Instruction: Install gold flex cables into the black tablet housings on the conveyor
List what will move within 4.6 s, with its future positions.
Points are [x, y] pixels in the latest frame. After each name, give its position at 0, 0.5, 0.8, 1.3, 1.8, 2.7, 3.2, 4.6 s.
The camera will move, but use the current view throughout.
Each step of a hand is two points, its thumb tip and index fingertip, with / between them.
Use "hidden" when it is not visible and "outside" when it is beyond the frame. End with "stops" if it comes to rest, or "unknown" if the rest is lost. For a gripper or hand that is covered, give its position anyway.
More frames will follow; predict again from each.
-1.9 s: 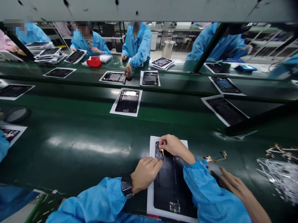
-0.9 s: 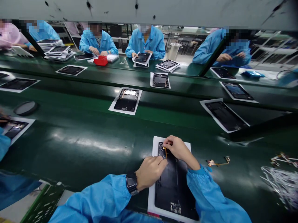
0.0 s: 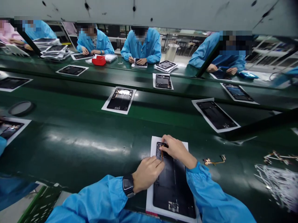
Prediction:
left hand: [162, 167]/[164, 164] [163, 169]/[164, 167] [162, 169]/[164, 166] [162, 168]/[164, 166] [165, 174]/[164, 167] [159, 177]/[163, 170] [154, 167]/[159, 161] [156, 176]/[160, 159]
right hand: [162, 147]/[163, 143] [161, 146]/[165, 142] [161, 146]/[165, 142] [161, 146]/[165, 142] [161, 145]/[165, 141] [174, 172]/[170, 169] [162, 170]/[160, 172] [160, 170]/[158, 171]

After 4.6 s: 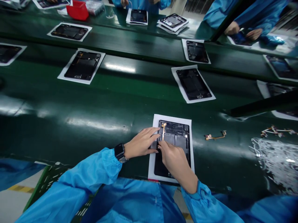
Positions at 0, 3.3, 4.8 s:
black tablet housing on white sheet: [193, 84] hidden [175, 152]
gold flex cable: [163, 133] [88, 34] [88, 34]
gold flex cable: [216, 137] [251, 167] [169, 128]
right hand: [162, 146]/[159, 148] [284, 172]/[262, 162] [168, 121]/[172, 119]

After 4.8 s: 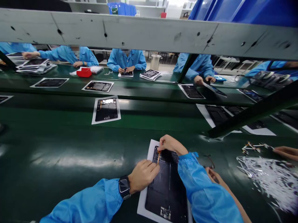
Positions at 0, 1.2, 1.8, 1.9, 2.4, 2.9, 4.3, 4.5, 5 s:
left hand: [158, 170]/[159, 168] [158, 172]/[161, 169] [157, 171]/[160, 168] [156, 171]/[159, 168] [156, 170]/[158, 168] [156, 170]/[158, 169] [158, 173]/[160, 171] [158, 173]/[160, 171] [160, 176]/[160, 171]

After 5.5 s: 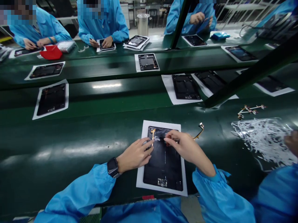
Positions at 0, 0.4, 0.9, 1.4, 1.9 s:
left hand: [150, 157]/[154, 149] [144, 165]/[149, 155] [144, 168]/[148, 157] stops
right hand: [166, 138]/[166, 140] [160, 153]/[157, 151] [153, 152]/[152, 153] [150, 154]/[149, 153] [152, 154]/[150, 153]

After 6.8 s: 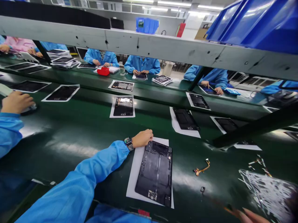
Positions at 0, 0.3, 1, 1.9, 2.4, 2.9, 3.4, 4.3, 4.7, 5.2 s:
gold flex cable: hidden [170, 181] [144, 150] [145, 151] [146, 151] [146, 150] [146, 150] [146, 149] [144, 151] [144, 151]
left hand: [151, 139]/[150, 140] [156, 148]/[157, 147] [142, 159]/[144, 158] [143, 159]/[146, 158] [144, 162]/[146, 160] [144, 162]/[147, 160] [144, 162]/[146, 159] [142, 167]/[145, 162] [140, 166]/[144, 149] [139, 168]/[143, 150]

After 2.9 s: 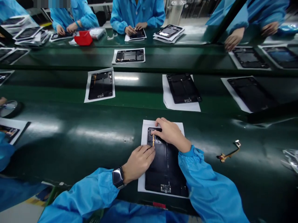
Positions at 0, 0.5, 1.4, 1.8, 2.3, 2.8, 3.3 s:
left hand: [153, 156]/[156, 152] [153, 156]/[155, 152] [151, 161]/[154, 154] [148, 161]/[151, 141] [148, 163]/[150, 142] stops
right hand: [153, 132]/[157, 126] [153, 132]/[157, 126] [169, 147]/[168, 148] [158, 157]/[155, 158] [154, 159]/[149, 157] [154, 161]/[149, 157] [154, 158]/[148, 158]

